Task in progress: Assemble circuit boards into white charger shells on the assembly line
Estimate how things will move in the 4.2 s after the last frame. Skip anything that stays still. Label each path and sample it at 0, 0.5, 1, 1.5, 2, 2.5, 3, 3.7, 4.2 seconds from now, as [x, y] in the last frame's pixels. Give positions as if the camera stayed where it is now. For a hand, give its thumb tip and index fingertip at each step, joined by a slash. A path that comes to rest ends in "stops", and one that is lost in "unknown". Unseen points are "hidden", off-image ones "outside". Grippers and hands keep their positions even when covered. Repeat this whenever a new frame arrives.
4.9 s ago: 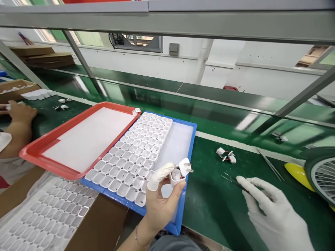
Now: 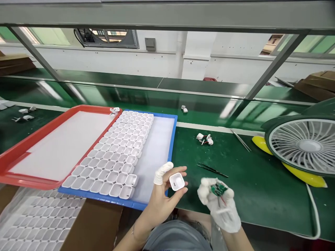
white charger shell: [177, 182] [167, 167] [168, 170] [174, 167] [175, 175] [175, 176] [177, 180] [180, 183] [182, 175]
green circuit board with wired plug cap: [219, 190] [201, 167] [194, 162] [181, 164] [183, 165] [172, 153] [174, 160] [177, 171] [182, 160]
left hand: [184, 189]/[181, 170] [163, 164]/[161, 153] [165, 161]/[174, 160] [168, 168]/[174, 157] [178, 183]/[162, 153] [177, 187]/[170, 161] [175, 188]/[181, 169] [184, 189]/[183, 179] [181, 178]/[174, 162]
right hand: [224, 187]/[199, 183] [209, 167]/[197, 162] [196, 167]/[197, 154] [189, 184]/[185, 169] [194, 182]/[194, 163] [190, 180]/[178, 157] [188, 183]/[176, 156] [185, 191]/[182, 172] [181, 183]/[187, 159]

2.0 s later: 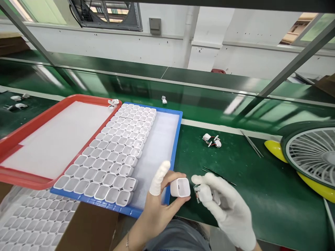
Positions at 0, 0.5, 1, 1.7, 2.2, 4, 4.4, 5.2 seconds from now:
white charger shell: [181, 188] [181, 191] [182, 193] [189, 204] [189, 190] [90, 113] [107, 108] [107, 108]
green circuit board with wired plug cap: [199, 193] [190, 191] [192, 200] [196, 213] [195, 182] hidden hidden hidden
green circuit board with wired plug cap: hidden hidden hidden hidden hidden [261, 130] [261, 130] [245, 126]
left hand: [183, 195]/[166, 161] [182, 200]/[177, 175] [180, 200]/[189, 183] [192, 208]/[193, 201] [188, 193]/[180, 173] [98, 117]/[97, 111] [130, 185]/[128, 188] unknown
right hand: [202, 196]/[205, 178] [200, 198]/[189, 175] [195, 198]/[185, 171] [194, 214]/[193, 193] [188, 199]/[197, 172] unknown

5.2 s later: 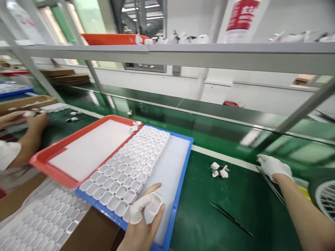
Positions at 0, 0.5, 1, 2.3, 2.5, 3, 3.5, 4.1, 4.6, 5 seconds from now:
white charger shell: hidden [184, 203] [181, 200] [181, 214] [181, 214] [181, 215] [180, 213] [181, 209] [185, 211] [183, 210]
green circuit board with wired plug cap: [260, 160] [296, 200] [245, 216] [186, 204] [186, 205] [185, 209] [184, 208] [211, 194] [215, 198] [214, 192]
right hand: [257, 149]/[256, 152] [299, 199]/[292, 181] [247, 207]/[234, 194] [198, 223]/[196, 199] [199, 231]/[194, 205] [199, 230]/[193, 200] [193, 228]/[192, 197] [219, 194]/[208, 180] [208, 202]/[204, 190] [212, 186]/[208, 182]

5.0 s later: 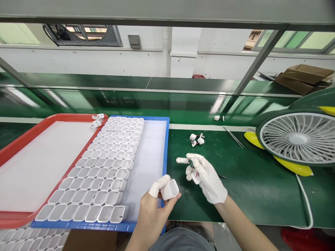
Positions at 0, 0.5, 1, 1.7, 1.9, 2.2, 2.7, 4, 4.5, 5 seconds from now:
white charger shell: [170, 190] [162, 192] [163, 194] [167, 198] [168, 204] [158, 209] [162, 205] [64, 138] [69, 141] [81, 133]
green circuit board with wired plug cap: [192, 166] [177, 182] hidden hidden hidden [168, 205] [165, 184] hidden hidden hidden
left hand: [176, 193]/[169, 181] [170, 195]/[163, 178] [168, 197]/[166, 180] [169, 200]/[169, 186] [168, 205]/[169, 188] [174, 210]/[171, 206] [168, 191]/[164, 197] [72, 130]/[72, 133] [81, 137]/[78, 135] [117, 231]/[123, 226]
right hand: [191, 159]/[188, 156] [190, 186]/[182, 165] [174, 192]/[151, 181] [169, 199]/[149, 190] [174, 198]/[153, 181] [196, 203]/[190, 182] [169, 206]/[168, 194] unknown

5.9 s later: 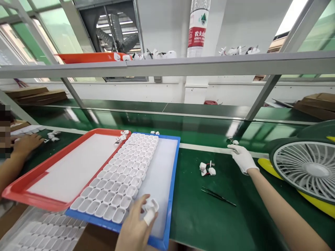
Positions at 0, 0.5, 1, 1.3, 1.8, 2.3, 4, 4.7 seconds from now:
white charger shell: [151, 206] [155, 210] [168, 185] [174, 193] [170, 194] [171, 184] [190, 193] [185, 202]
green circuit board with wired plug cap: [233, 141] [222, 144] [199, 150] [185, 179] [167, 171] [171, 169] hidden [184, 187]
left hand: [152, 214]/[155, 206] [155, 217]/[159, 203] [176, 192]/[169, 176] [182, 202]/[174, 180] [178, 201]/[174, 183] [173, 184]/[174, 173] [189, 201]/[191, 183] [186, 208]/[179, 191]

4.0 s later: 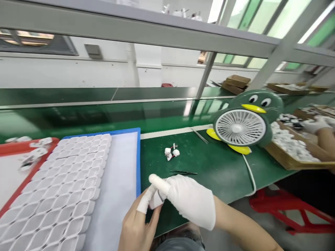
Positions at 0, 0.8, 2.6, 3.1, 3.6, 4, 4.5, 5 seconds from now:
white charger shell: [156, 199] [150, 216] hidden hidden [162, 209] [108, 207] [84, 220] outside
green circuit board with wired plug cap: hidden [152, 213] hidden hidden hidden [88, 198] [47, 231] outside
green circuit board with wired plug cap: hidden hidden [211, 113] [211, 113] [211, 113] [211, 113] [183, 126] [169, 133]
left hand: [157, 206]/[155, 187] [154, 221]/[141, 207] unknown

